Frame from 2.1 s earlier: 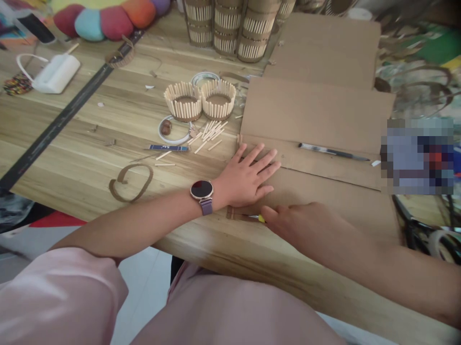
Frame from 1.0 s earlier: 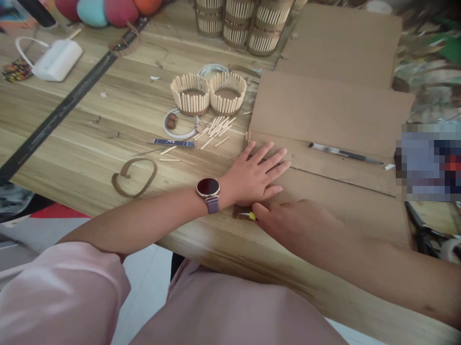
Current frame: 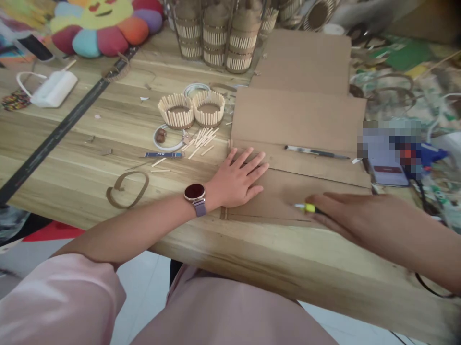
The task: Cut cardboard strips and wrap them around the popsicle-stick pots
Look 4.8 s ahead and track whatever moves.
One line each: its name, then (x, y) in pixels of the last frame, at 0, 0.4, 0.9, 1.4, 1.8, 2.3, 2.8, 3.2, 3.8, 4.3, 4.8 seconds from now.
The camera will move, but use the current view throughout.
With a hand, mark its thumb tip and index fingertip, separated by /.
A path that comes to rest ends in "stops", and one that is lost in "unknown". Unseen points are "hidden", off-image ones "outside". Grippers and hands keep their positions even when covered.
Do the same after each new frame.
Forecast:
yellow and black utility knife: (314, 209) (329, 180) (386, 170) stops
folded brown cardboard sheet: (297, 176) (297, 176) (310, 182) (311, 180) (312, 175) (307, 174) (303, 176) (298, 177) (296, 176) (289, 176) (285, 174)
left hand: (261, 188)/(267, 165) (262, 190)/(264, 168) (228, 182)/(224, 171) (253, 189)/(246, 190) (250, 184)/(241, 182) (236, 207)/(210, 176) (258, 240)/(252, 186) (262, 229)/(263, 187) (256, 218)/(263, 187) (252, 213)/(261, 188) (253, 210)/(261, 186)
right hand: (308, 208)/(309, 206) (311, 195)/(308, 175) (349, 231)/(321, 223) (336, 250)/(321, 252) (307, 225)/(293, 235) (291, 223)/(275, 238) (279, 222)/(268, 243) (279, 221)/(271, 246) (279, 221)/(281, 243) (318, 226)/(315, 248) (327, 262)/(310, 256)

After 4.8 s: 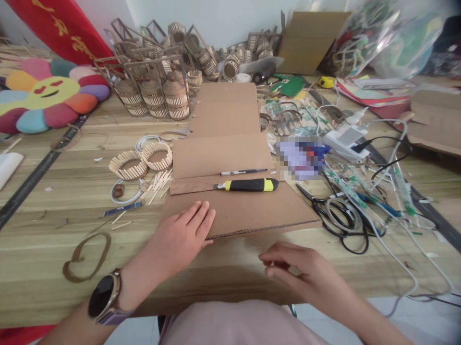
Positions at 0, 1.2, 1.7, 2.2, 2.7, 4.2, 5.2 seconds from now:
yellow and black utility knife: (249, 185) (249, 185) (249, 185) (249, 185) (295, 193) (373, 264) (356, 235)
folded brown cardboard sheet: (227, 196) (224, 197) (219, 204) stops
left hand: (210, 235)/(212, 212) (193, 229)/(217, 215) (182, 243)/(212, 238) (194, 259)/(212, 244) (194, 256)/(212, 245) (198, 260)/(217, 245) (260, 244)/(254, 231)
right hand: (265, 262)/(259, 260) (296, 220)/(280, 211) (296, 230)/(278, 222) (270, 225)/(263, 207) (298, 203)/(278, 202) (343, 251)/(332, 262) (344, 242)/(334, 226)

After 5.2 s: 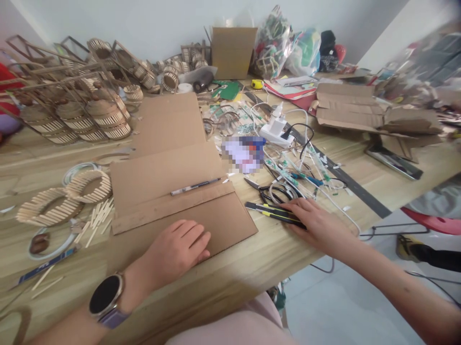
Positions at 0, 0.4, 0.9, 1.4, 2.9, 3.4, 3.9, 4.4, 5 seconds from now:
yellow and black utility knife: (278, 215) (279, 217) (279, 237) (279, 242) (312, 268) (309, 254) (287, 239) (286, 244) (288, 258)
left hand: (209, 250)/(207, 238) (222, 278)/(237, 233) (219, 300)/(239, 247) (222, 294)/(239, 255) (217, 260)/(239, 252) (220, 265)/(240, 252) (215, 260)/(230, 234) (224, 274)/(238, 244) (225, 267)/(238, 246)
right hand: (286, 220)/(278, 208) (286, 222)/(272, 209) (288, 241)/(270, 227) (289, 244)/(268, 230) (299, 256)/(307, 272) (297, 257)/(287, 231) (289, 238)/(276, 222) (293, 241)/(276, 229) (295, 259)/(276, 239)

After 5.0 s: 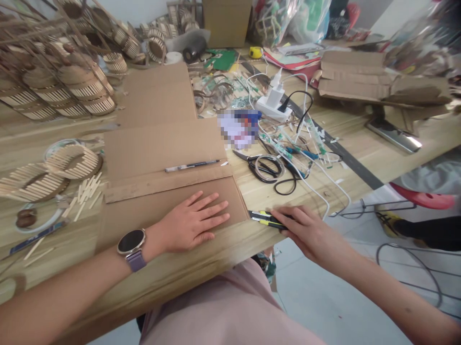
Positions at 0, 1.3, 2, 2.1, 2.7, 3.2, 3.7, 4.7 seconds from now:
yellow and black utility knife: (274, 220) (272, 211) (271, 205) (270, 204) (269, 210) (263, 209) (261, 213) (257, 209)
folded brown cardboard sheet: (173, 193) (169, 191) (168, 186) (168, 186) stops
left hand: (215, 236)/(229, 217) (220, 216)/(232, 203) (218, 200)/(231, 191) (218, 200)/(231, 191) (218, 199)/(231, 191) (218, 198)/(230, 189) (217, 198)/(230, 189) (221, 190)/(232, 182)
right hand: (284, 227)/(267, 210) (274, 218)/(265, 202) (274, 211)/(263, 194) (274, 212)/(264, 195) (274, 218)/(263, 199) (268, 217)/(257, 201) (265, 221)/(257, 207) (259, 216)/(251, 202)

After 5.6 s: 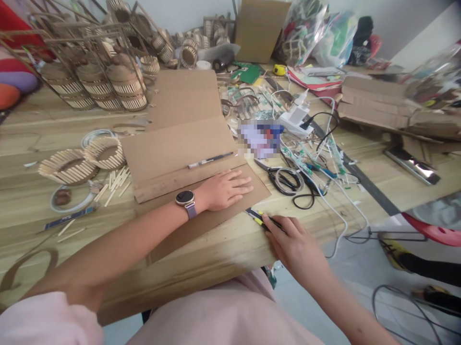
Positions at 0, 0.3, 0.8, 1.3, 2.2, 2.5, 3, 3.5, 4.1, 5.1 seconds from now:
yellow and black utility knife: (267, 223) (264, 226) (261, 221) (256, 228) (243, 231) (238, 233) (237, 241) (226, 242) (220, 246) (219, 251)
left hand: (242, 197)/(252, 190) (242, 197)/(253, 189) (213, 202)/(225, 192) (213, 200)/(225, 193) (214, 200)/(225, 192) (214, 200)/(225, 192) (214, 200)/(225, 192) (214, 199)/(226, 192) (214, 199)/(225, 192) (206, 203)/(218, 195)
right hand: (272, 235)/(263, 218) (269, 238)/(259, 221) (262, 230)/(254, 216) (261, 236)/(250, 221) (249, 244)/(238, 228) (248, 247)/(235, 230) (248, 254)/(231, 235) (236, 255)/(221, 238) (227, 256)/(213, 241) (230, 258)/(216, 244)

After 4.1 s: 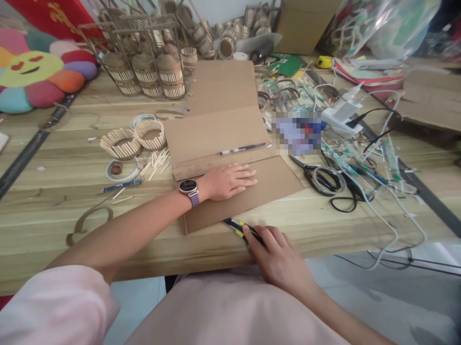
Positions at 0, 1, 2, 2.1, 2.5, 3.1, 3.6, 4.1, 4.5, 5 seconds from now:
yellow and black utility knife: (249, 233) (246, 237) (244, 231) (244, 231) (240, 235) (241, 236) (242, 235) (235, 233) (232, 230) (231, 232)
left hand: (244, 187)/(255, 182) (237, 191)/(248, 185) (236, 188)/(247, 181) stops
right hand: (256, 243)/(241, 227) (258, 246)/(244, 230) (249, 239)/(238, 224) (249, 240)/(238, 225) (248, 244)/(235, 230) (248, 245)/(235, 230) (248, 244)/(235, 230) (243, 241)/(229, 229) (241, 237)/(226, 226) (241, 238)/(225, 228)

